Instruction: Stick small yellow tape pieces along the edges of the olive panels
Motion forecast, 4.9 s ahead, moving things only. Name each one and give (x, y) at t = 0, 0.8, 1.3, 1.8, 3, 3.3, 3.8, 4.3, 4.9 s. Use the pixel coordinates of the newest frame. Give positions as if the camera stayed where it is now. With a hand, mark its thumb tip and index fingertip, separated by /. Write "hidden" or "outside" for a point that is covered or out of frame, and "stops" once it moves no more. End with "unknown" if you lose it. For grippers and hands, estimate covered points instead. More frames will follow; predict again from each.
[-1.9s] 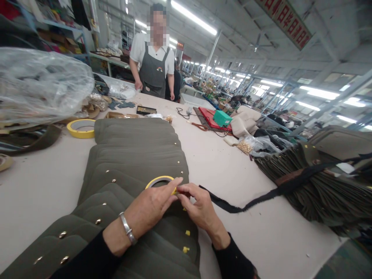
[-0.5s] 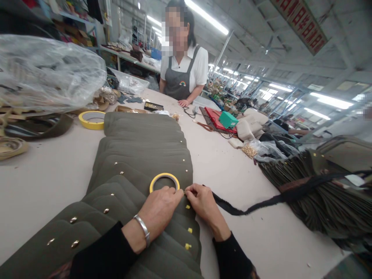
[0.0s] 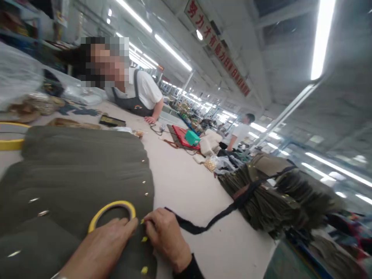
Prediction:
thin yellow tape roll: (113, 220) (115, 218) (117, 212) (119, 205) (115, 207) (112, 205) (109, 210) (111, 211) (107, 211)

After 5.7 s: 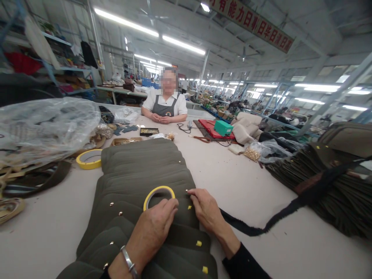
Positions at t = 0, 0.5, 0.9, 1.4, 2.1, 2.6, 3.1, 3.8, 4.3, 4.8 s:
thin yellow tape roll: (159, 201) (158, 203) (163, 201) (166, 204) (169, 206) (162, 208) (162, 205) (159, 201) (166, 205) (162, 204)
left hand: (174, 210)/(177, 210) (172, 211)/(175, 214) (175, 210)/(181, 203) (178, 215)/(182, 199) (180, 217)/(183, 223) (172, 220)/(178, 226) (171, 217)/(177, 222) (173, 210)/(178, 210) (179, 215)/(184, 198) (176, 213)/(179, 219)
right hand: (193, 197)/(186, 195) (187, 193)/(185, 190) (189, 190)/(184, 189) (185, 213)/(180, 215) (191, 202)/(191, 205) (191, 202)/(189, 206) (194, 203)/(189, 205) (193, 214)/(191, 221) (186, 212)/(181, 214) (184, 203)/(184, 207)

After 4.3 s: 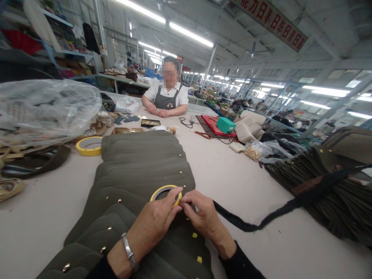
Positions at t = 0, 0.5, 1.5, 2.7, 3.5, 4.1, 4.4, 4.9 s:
thin yellow tape roll: (166, 196) (161, 194) (159, 196) (159, 193) (159, 194) (153, 193) stops
small yellow tape piece: hidden hidden hidden hidden (176, 198) (182, 191) stops
left hand: (178, 206)/(183, 190) (175, 204)/(177, 210) (169, 207)/(173, 212) (174, 202)/(177, 204) (173, 201)/(176, 204) (166, 202)/(169, 206) stops
right hand: (185, 204)/(180, 205) (183, 195)/(183, 199) (186, 186)/(185, 190) (188, 198)/(185, 204) (182, 203)/(178, 206) (186, 191)/(184, 195) (184, 191)/(182, 191) (183, 191)/(180, 194)

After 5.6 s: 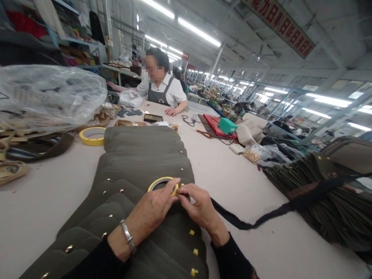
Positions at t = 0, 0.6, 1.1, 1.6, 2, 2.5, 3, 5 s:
thin yellow tape roll: (163, 188) (164, 187) (159, 190) (161, 192) (161, 193) (161, 191) (160, 190) (20, 219)
stack of olive panels with yellow tape: (131, 232) (131, 232) (131, 232) (131, 232) (131, 232) (131, 232) (131, 232) outside
left hand: (175, 197)/(181, 181) (176, 196)/(176, 203) (172, 201)/(172, 206) (173, 206)/(173, 212) (173, 207)/(173, 213) (172, 206)/(173, 212) (167, 205)/(173, 206) outside
right hand: (182, 197)/(177, 196) (184, 191)/(183, 194) (187, 190)/(185, 192) (188, 210)/(185, 214) (186, 209)/(183, 212) (189, 212)/(183, 217) (185, 210)/(182, 214) (132, 222)/(147, 217)

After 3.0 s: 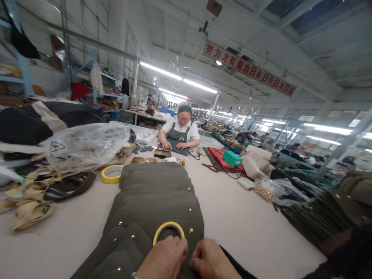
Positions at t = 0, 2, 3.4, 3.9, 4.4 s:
thin yellow tape roll: (169, 237) (42, 267) stops
stack of olive panels with yellow tape: (145, 260) outside hidden outside outside
right hand: (197, 267)/(194, 273) outside/(155, 274) unknown

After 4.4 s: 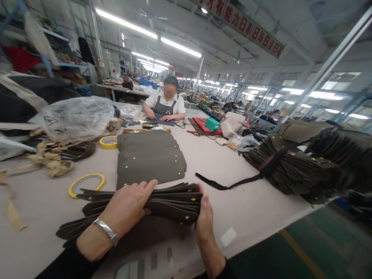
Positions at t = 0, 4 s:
stack of olive panels with yellow tape: (142, 209) (37, 208)
left hand: (145, 209)/(155, 186) outside
right hand: (207, 194)/(201, 183) (103, 230)/(88, 223)

